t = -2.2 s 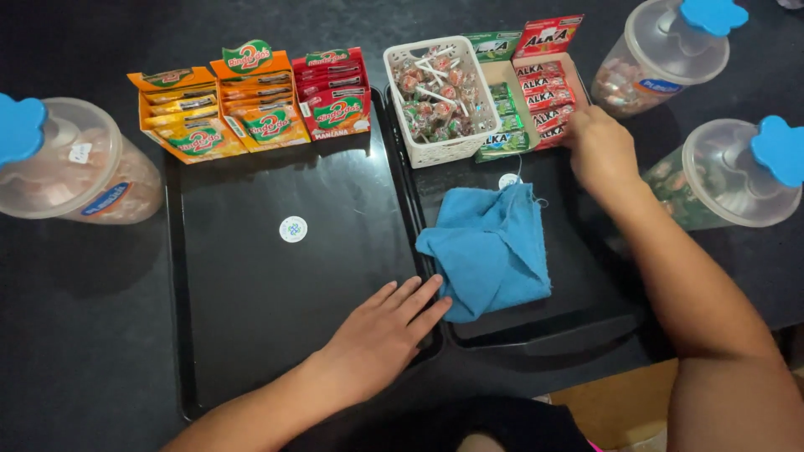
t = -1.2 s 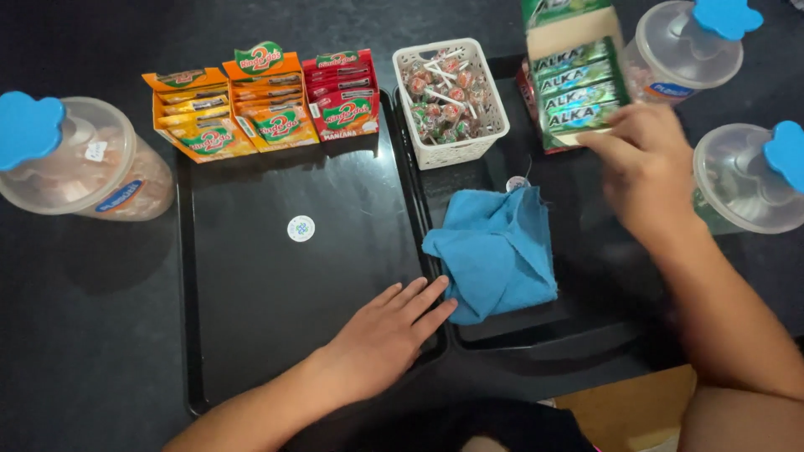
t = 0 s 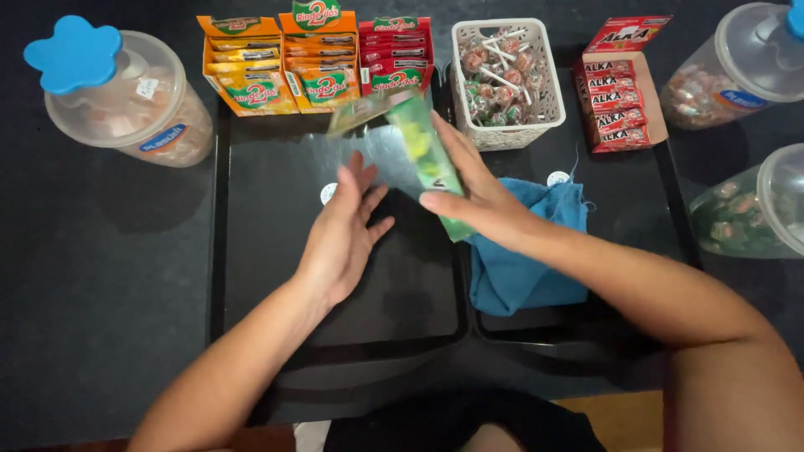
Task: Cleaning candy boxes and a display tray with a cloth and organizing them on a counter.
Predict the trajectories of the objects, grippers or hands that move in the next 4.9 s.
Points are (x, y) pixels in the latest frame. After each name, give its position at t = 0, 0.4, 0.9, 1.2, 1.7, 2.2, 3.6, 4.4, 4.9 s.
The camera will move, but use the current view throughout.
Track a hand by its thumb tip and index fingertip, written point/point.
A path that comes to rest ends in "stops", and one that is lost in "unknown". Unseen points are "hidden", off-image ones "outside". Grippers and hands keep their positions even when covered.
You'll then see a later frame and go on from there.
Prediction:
green ALKA cardboard display box: (421, 157) (406, 166) (398, 172) (413, 150) (421, 142) (389, 160) (409, 167) (406, 158) (413, 212)
blue cleaning cloth: (528, 251) (528, 251) (528, 251) (528, 251) (528, 251) (528, 251) (442, 215) (399, 224) (466, 225)
green ALKA candy pack: (379, 172) (344, 178) stops
left hand: (342, 170)/(355, 155) (346, 164)/(364, 151) (424, 217)/(431, 176) (433, 246)/(426, 200) (435, 243)/(440, 220) (417, 224)/(401, 165) (370, 210)/(435, 198) (391, 286)/(433, 218) (418, 286)/(444, 256)
right hand: (422, 197)/(431, 113) (412, 215)/(426, 134) (418, 189)/(411, 146) (444, 158)/(425, 142) (453, 146)/(434, 137) (426, 236)/(419, 165) (406, 300)/(372, 221) (401, 309)/(371, 244) (511, 240)/(421, 178)

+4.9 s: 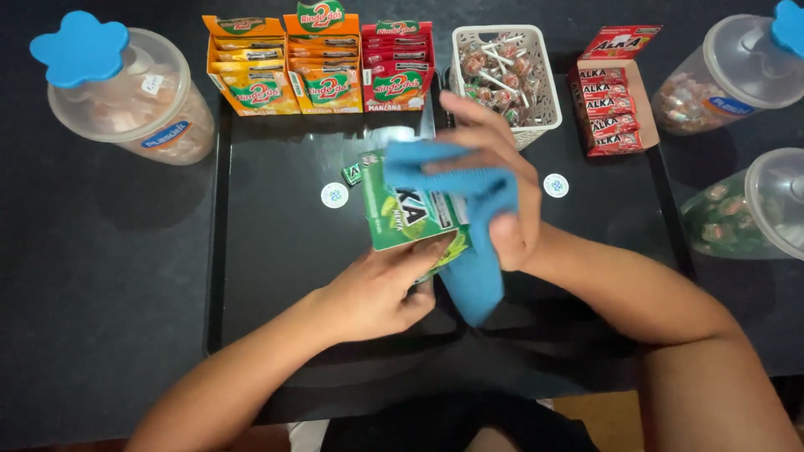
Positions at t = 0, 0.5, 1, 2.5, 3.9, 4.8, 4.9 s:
green ALKA cardboard display box: (415, 211) (418, 218) (376, 180) (398, 207) (392, 204) (366, 159) (374, 157)
blue cleaning cloth: (471, 220) (472, 204) (449, 321) (424, 225) (430, 259) (541, 248) (570, 242)
left hand: (421, 283)/(447, 253) (405, 289)/(448, 256) (406, 265)/(433, 225) (350, 185)/(410, 194) (376, 211)/(366, 167) (314, 159)/(365, 139) (323, 158)/(370, 138)
right hand: (517, 231)/(427, 174) (522, 230)/(429, 159) (422, 280)/(382, 205) (395, 216)/(384, 195) (401, 212)/(382, 187) (580, 232)/(563, 213) (607, 228)/(578, 188)

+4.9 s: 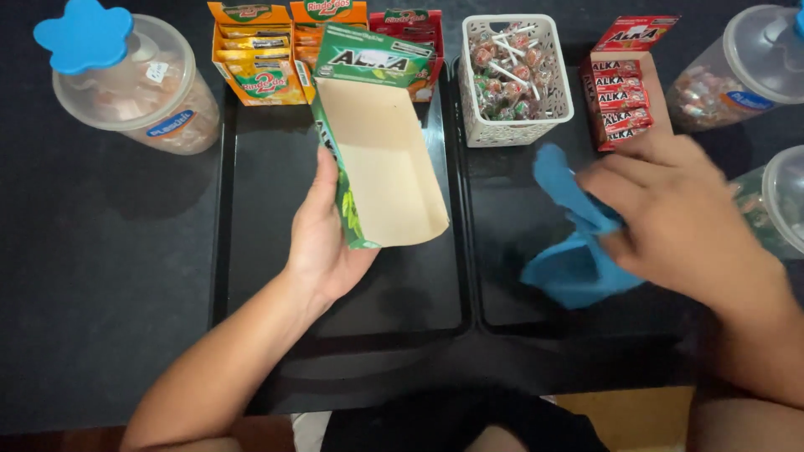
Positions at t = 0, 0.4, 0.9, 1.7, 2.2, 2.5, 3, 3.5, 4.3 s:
green ALKA cardboard display box: (379, 151) (415, 167) (463, 179) (422, 213) stops
blue cleaning cloth: (580, 241) (552, 243) (552, 243) (552, 243) (550, 244) (542, 225) (535, 246) (534, 267) (542, 259)
green ALKA candy pack: (354, 167) (354, 167) (354, 167) (362, 137) (363, 143) (362, 137) (482, 253) (486, 262) (426, 192)
left hand: (327, 151)/(376, 131) (364, 166)/(388, 150) (414, 263)/(414, 216) (384, 188)/(368, 153) (354, 165)/(344, 135) (352, 151)/(341, 144) (458, 271)/(438, 278) (452, 268)/(455, 265) (399, 203)/(395, 198)
right hand: (618, 226)/(588, 185) (496, 257)/(483, 185) (487, 268)/(488, 262) (459, 280)/(455, 260) (531, 219)/(519, 197) (528, 197)/(517, 182) (534, 308)/(543, 291) (508, 269)/(527, 248) (522, 228)/(541, 230)

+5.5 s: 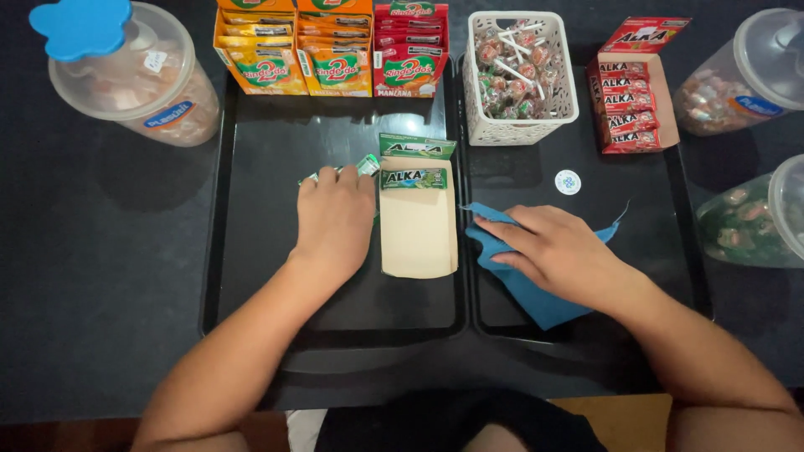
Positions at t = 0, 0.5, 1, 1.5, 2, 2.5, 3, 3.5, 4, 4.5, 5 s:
blue cleaning cloth: (534, 274) (534, 274) (509, 254) (518, 277) (523, 266) (528, 256) (526, 252) (532, 261) (528, 273) (532, 253) (533, 258)
green ALKA candy pack: hidden hidden (459, 259) (484, 275) (486, 297) (479, 273) (491, 277) (502, 280) (430, 192) (419, 212) (416, 206)
left hand: (351, 197)/(358, 197) (332, 214)/(347, 213) (477, 269)/(460, 257) (462, 271)/(466, 276) (465, 295)/(469, 302) (471, 280)/(456, 271) (461, 269)/(469, 276) (502, 312)/(500, 258) (392, 197)/(410, 192) (418, 271)/(413, 254) (395, 209)/(391, 203)
right hand: (497, 256)/(484, 225) (498, 254)/(485, 226) (517, 301)/(516, 222) (498, 277)/(513, 259) (513, 303)/(508, 273) (522, 261)/(515, 250) (496, 285)/(495, 250) (500, 287)/(526, 271) (496, 269)/(512, 260) (478, 307)/(475, 287) (483, 301)/(471, 269)

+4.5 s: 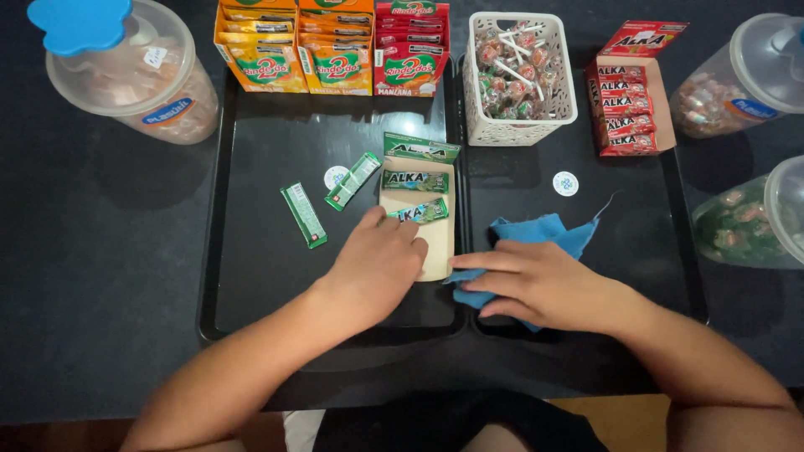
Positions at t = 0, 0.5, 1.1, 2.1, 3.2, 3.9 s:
blue cleaning cloth: (530, 254) (531, 259) (519, 263) (522, 257) (514, 277) (510, 274)
green ALKA candy pack: (353, 180) (353, 180) (365, 176) hidden (483, 258) (440, 215)
left hand: (417, 272)/(411, 254) (394, 210)/(390, 203) (337, 213)/(347, 204) (484, 307)/(462, 320) (464, 260)/(466, 240) (421, 219)/(442, 203)
right hand: (476, 307)/(473, 287) (481, 302)/(469, 270) (500, 264)/(495, 219) (508, 323)/(478, 274) (519, 267)/(543, 273) (489, 275)/(505, 276)

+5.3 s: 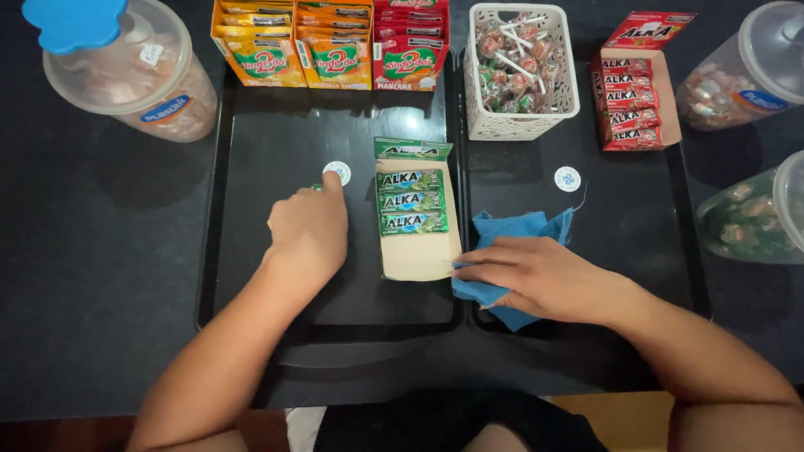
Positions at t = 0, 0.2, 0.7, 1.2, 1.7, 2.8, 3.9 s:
blue cleaning cloth: (513, 261) (510, 261) (506, 268) (513, 254) (509, 257) (513, 247) (535, 267)
green ALKA candy pack: (315, 190) (319, 191) (362, 177) (478, 277) (488, 276) (513, 276) (435, 223)
left hand: (317, 229)/(325, 183) (323, 235)/(328, 188) (354, 216)/(363, 151) (469, 286)/(463, 277) (479, 279)/(448, 277) (499, 302)/(483, 273) (392, 232)/(403, 224)
right hand: (479, 306)/(460, 277) (479, 307)/(459, 276) (496, 287)/(472, 246) (487, 324)/(486, 254) (511, 286)/(503, 259) (497, 293)/(492, 273) (512, 230)/(520, 230)

